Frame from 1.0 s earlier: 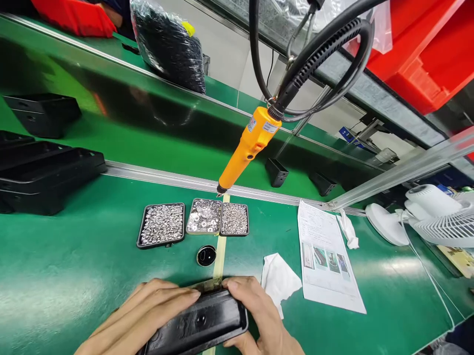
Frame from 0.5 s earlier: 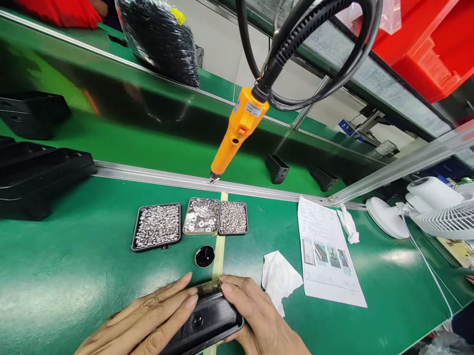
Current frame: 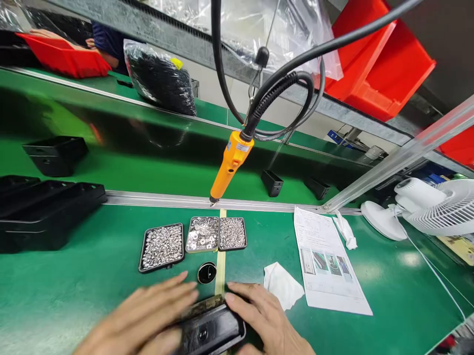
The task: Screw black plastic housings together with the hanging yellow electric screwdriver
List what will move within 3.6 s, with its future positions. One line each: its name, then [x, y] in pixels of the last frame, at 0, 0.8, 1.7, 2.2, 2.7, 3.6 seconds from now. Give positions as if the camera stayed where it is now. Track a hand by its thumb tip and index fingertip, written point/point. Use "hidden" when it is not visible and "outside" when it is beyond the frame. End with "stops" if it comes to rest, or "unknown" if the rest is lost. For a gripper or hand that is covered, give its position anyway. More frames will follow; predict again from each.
yellow electric screwdriver: [230, 165] [230, 162] [256, 186] [255, 185] [257, 194] [266, 227]
small metal washer: hidden hidden [192, 342] [197, 337] [202, 333] [202, 333]
right hand: outside/[229, 296] [216, 168]/[239, 150] [241, 194]/[239, 194] [239, 194]/[238, 193] [231, 192]/[236, 184] [233, 206]/[232, 229]

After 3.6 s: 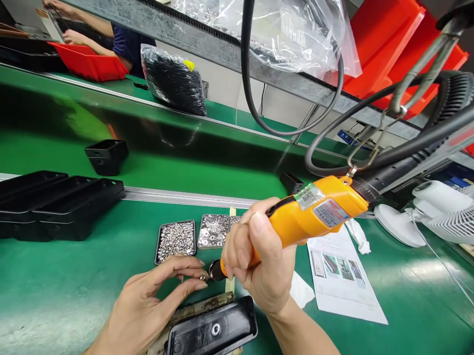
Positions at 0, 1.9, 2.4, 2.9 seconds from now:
yellow electric screwdriver: [293, 225] [248, 232] [246, 230] [314, 268]
small silver screw: [203, 278] hidden hidden [183, 332]
right hand: [254, 203]/[250, 226] [210, 225]/[218, 240] [210, 225]/[220, 239] [259, 247]/[257, 273]

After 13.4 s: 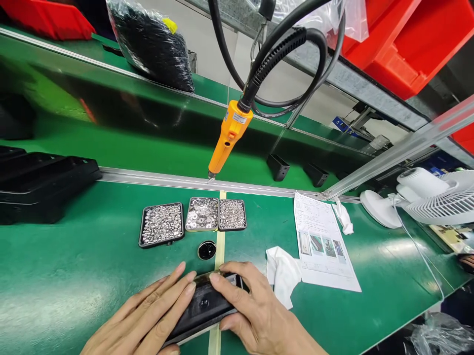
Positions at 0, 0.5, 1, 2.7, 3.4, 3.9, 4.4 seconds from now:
yellow electric screwdriver: [229, 138] [229, 138] [229, 138] [229, 138] [229, 138] [228, 141] [244, 168]
right hand: [221, 331]/[213, 276] [219, 332]/[213, 279] [213, 336]/[212, 280] [245, 297]/[234, 270] [259, 206]/[245, 194] [210, 140]/[240, 123] [226, 148]/[225, 148]

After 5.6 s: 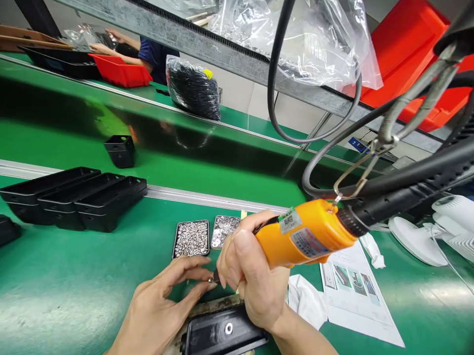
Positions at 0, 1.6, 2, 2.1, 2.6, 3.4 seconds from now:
yellow electric screwdriver: [285, 242] [268, 239] [315, 245] [315, 249] [276, 245] [269, 244]
small silver screw: [210, 280] hidden [211, 292] [209, 296] [208, 274] [208, 273]
right hand: [236, 223]/[237, 243] [230, 226]/[242, 234] [279, 216]/[278, 243] [279, 218]/[277, 242] [235, 231]/[245, 241] [229, 232]/[240, 243]

